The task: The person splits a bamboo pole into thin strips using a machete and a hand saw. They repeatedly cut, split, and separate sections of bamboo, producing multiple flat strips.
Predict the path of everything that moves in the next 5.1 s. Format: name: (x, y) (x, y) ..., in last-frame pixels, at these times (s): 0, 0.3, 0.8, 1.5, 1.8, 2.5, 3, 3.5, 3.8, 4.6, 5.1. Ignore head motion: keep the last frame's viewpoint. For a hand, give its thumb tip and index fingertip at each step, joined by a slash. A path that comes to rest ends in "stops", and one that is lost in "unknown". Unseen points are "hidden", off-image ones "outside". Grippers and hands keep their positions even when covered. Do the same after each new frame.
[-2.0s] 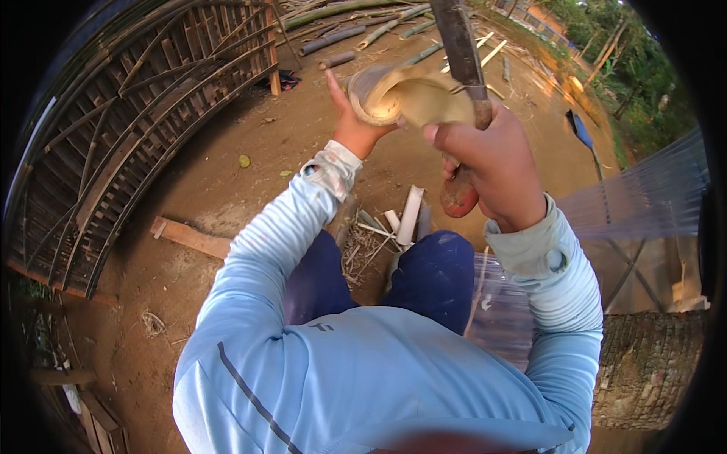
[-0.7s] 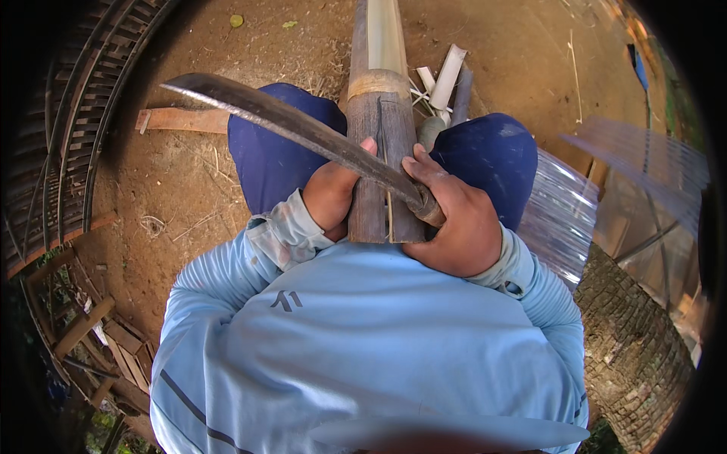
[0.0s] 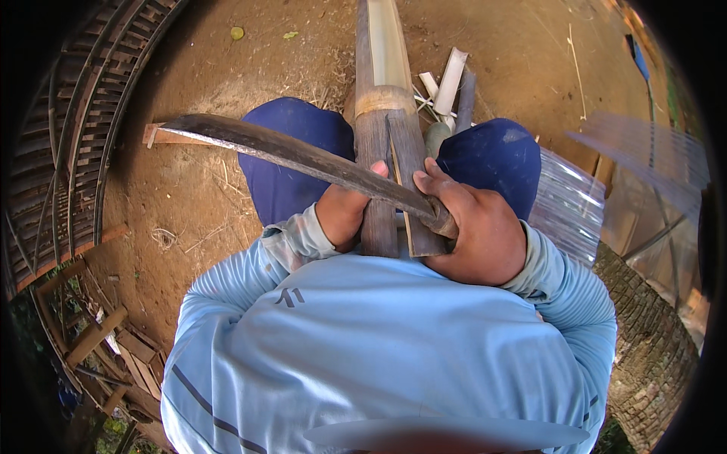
carved bamboo pole: (384, 100) (386, 100) (385, 97) (354, 90) (294, 82) (237, 85) (233, 91) (231, 90) (224, 88) outside hidden
machete with a wooden handle: (329, 168) (333, 169) (334, 166) (341, 137) (380, 44) (268, 49) (259, 48) (256, 54) (255, 56) hidden hidden
left hand: (373, 162)/(395, 174) (380, 166)/(399, 181) (376, 166)/(396, 183) (344, 165)/(374, 162) (269, 173)/(307, 157) (201, 190)/(229, 161) (195, 206)/(219, 169) (190, 193)/(209, 168) (196, 292)/(175, 179) unknown
right hand: (432, 247)/(425, 175) (436, 246)/(427, 174) (433, 241)/(429, 178) (398, 255)/(400, 173) (367, 124)/(380, 84) (261, 121)/(273, 84) (253, 123)/(264, 80) (250, 125)/(260, 81) (253, 123)/(260, 82) outside unknown

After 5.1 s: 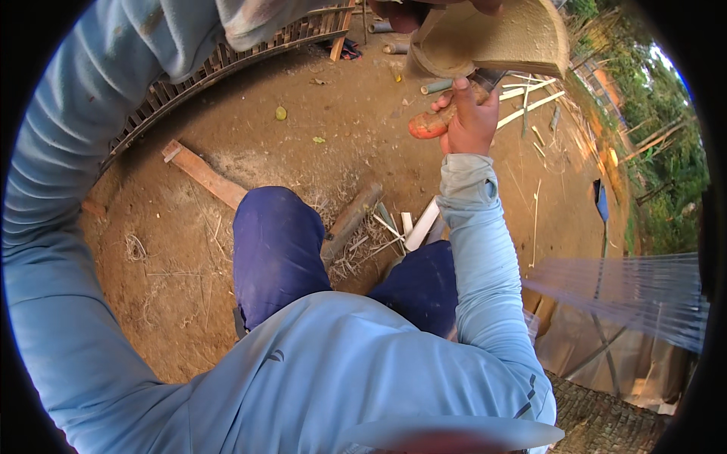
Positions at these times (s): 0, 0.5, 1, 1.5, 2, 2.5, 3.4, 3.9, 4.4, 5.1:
carved bamboo pole: (477, 40) (292, 87) (289, 161) (310, 174) (320, 175) (314, 176) (299, 157) (299, 157) (317, 163) (312, 167)
machete with a wooden handle: (486, 79) (390, 84) (428, 159) (430, 167) (393, 188) (401, 150) (386, 212) stops
left hand: (527, 9)/outside (234, 114)/(255, 108) (175, 235)/(186, 228) (227, 278)/(229, 235) (209, 299)/(228, 249) (274, 297)/(291, 218) (208, 261)/(204, 212) (227, 266)/(203, 224) (260, 291)/(240, 222) (248, 289)/(220, 260)
right hand: (456, 76)/(470, 68) (359, 91)/(370, 65) (407, 163)/(414, 155) (418, 180)/(421, 185) (372, 209)/(370, 217) (370, 166)/(374, 171) (358, 253)/(376, 245) (350, 228)/(369, 220) (344, 219)/(364, 212) (332, 170)/(315, 177)

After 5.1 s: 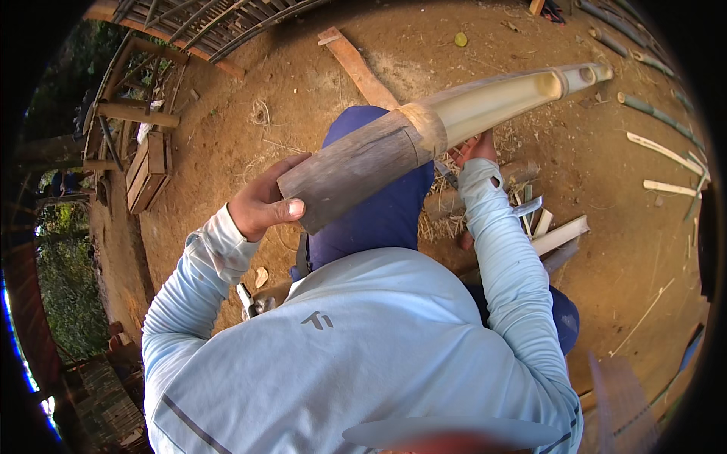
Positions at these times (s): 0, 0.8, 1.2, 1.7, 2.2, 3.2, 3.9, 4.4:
carved bamboo pole: (471, 107) (475, 94) (452, 68) (476, 116) (477, 108) (480, 95) stops
folding saw with a black and white handle: (247, 301) (247, 301) (247, 301) (247, 301) (247, 301) (247, 301) (255, 312) (189, 287)
left hand: (299, 208)/(309, 160) (284, 190)/(296, 143) (308, 120)/(292, 69) (356, 161)/(350, 139) (367, 146)/(365, 127) (231, 207)/(211, 211) (270, 334)/(252, 326) (197, 288)/(195, 283)
right hand: (492, 121)/(471, 119) (485, 88)/(469, 84) (421, 68)/(429, 75) (430, 123)/(447, 126) (439, 128)/(462, 125) (468, 180)/(479, 167) (437, 177)/(443, 161) (432, 153)/(443, 143)

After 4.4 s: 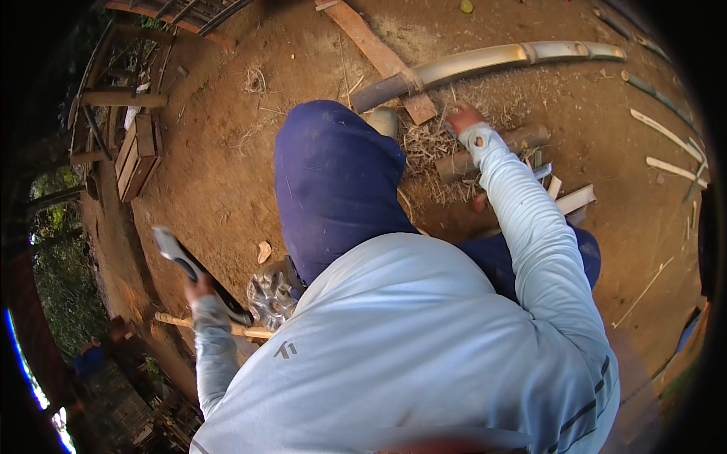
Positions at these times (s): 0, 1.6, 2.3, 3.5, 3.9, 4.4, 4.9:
folding saw with a black and white handle: (193, 270) (405, 23) outside (498, 81) (442, 139) (440, 138) (450, 145)
left hand: (202, 270)/(199, 266) outside (401, 26)/outside (386, 112)/(376, 79) (362, 101)/(367, 85) (353, 97)/(363, 81) (362, 91)/(366, 78)
right hand: (443, 114)/(453, 104) (435, 89)/(456, 108) (638, 153)/(645, 168) (473, 133)/(484, 126) (448, 172)/(456, 152) (446, 169)/(451, 153) (458, 175)/(462, 159)

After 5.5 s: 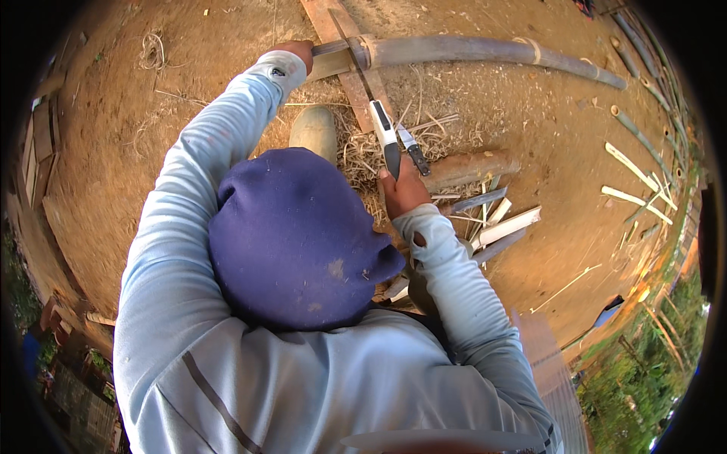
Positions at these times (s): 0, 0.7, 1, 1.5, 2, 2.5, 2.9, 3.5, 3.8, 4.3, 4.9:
carved bamboo pole: (454, 49) (455, 48) (458, 65) (437, 63) (442, 65) (439, 67) (441, 74) (438, 59) stops
folding saw with a black and white handle: (378, 112) (386, 145) (395, 164) (357, 170) (367, 170) (353, 136) (353, 149) (346, 124) (354, 147) (368, 170) (373, 178)
left hand: (304, 54)/(306, 49) (303, 55)/(307, 51) (307, 75)/(311, 70) (279, 85)/(278, 80) (284, 86)/(284, 79) (290, 95)/(291, 89) (289, 104)/(288, 101) (295, 92)/(285, 77) stops
right hand: (386, 177)/(397, 163) (389, 198)/(399, 185) (400, 214)/(410, 197) (365, 227)/(375, 208) (377, 227)/(387, 209) (362, 199)/(372, 193) (359, 196)/(370, 189) (354, 185)/(368, 178) (363, 202)/(375, 198) (373, 224)/(384, 220) (374, 224)/(385, 216)

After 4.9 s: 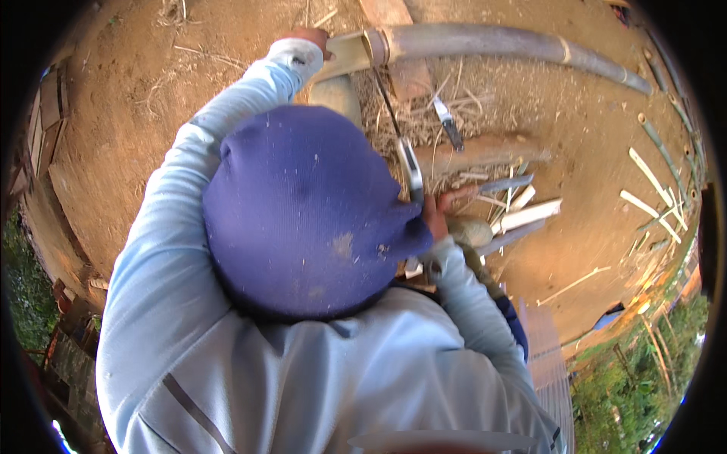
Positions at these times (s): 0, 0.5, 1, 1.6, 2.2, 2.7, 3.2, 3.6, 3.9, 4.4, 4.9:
carved bamboo pole: (477, 40) (480, 39) (483, 41) (484, 38) (482, 38) (481, 38) (483, 45) (486, 46) stops
folding saw with a black and white handle: (404, 149) (393, 112) (415, 157) (415, 149) (411, 148) (412, 152) (418, 161) (412, 161) (401, 132) (407, 152) (387, 105)
left hand: (328, 58)/(316, 43) (330, 55)/(319, 42) (330, 58)/(317, 43) (331, 58)/(319, 42) (330, 59)/(319, 42) (330, 62)/(319, 44) (327, 82)/(323, 50) stops
right hand: (402, 196)/(413, 189) (401, 179)/(414, 176) (413, 207)/(424, 202) (415, 213)/(428, 205) (414, 217)/(423, 208) (414, 218)/(427, 209) (422, 223)/(435, 213) (416, 223)/(428, 217) (410, 201)/(421, 197) (408, 205)/(421, 201) (393, 173)/(402, 172)

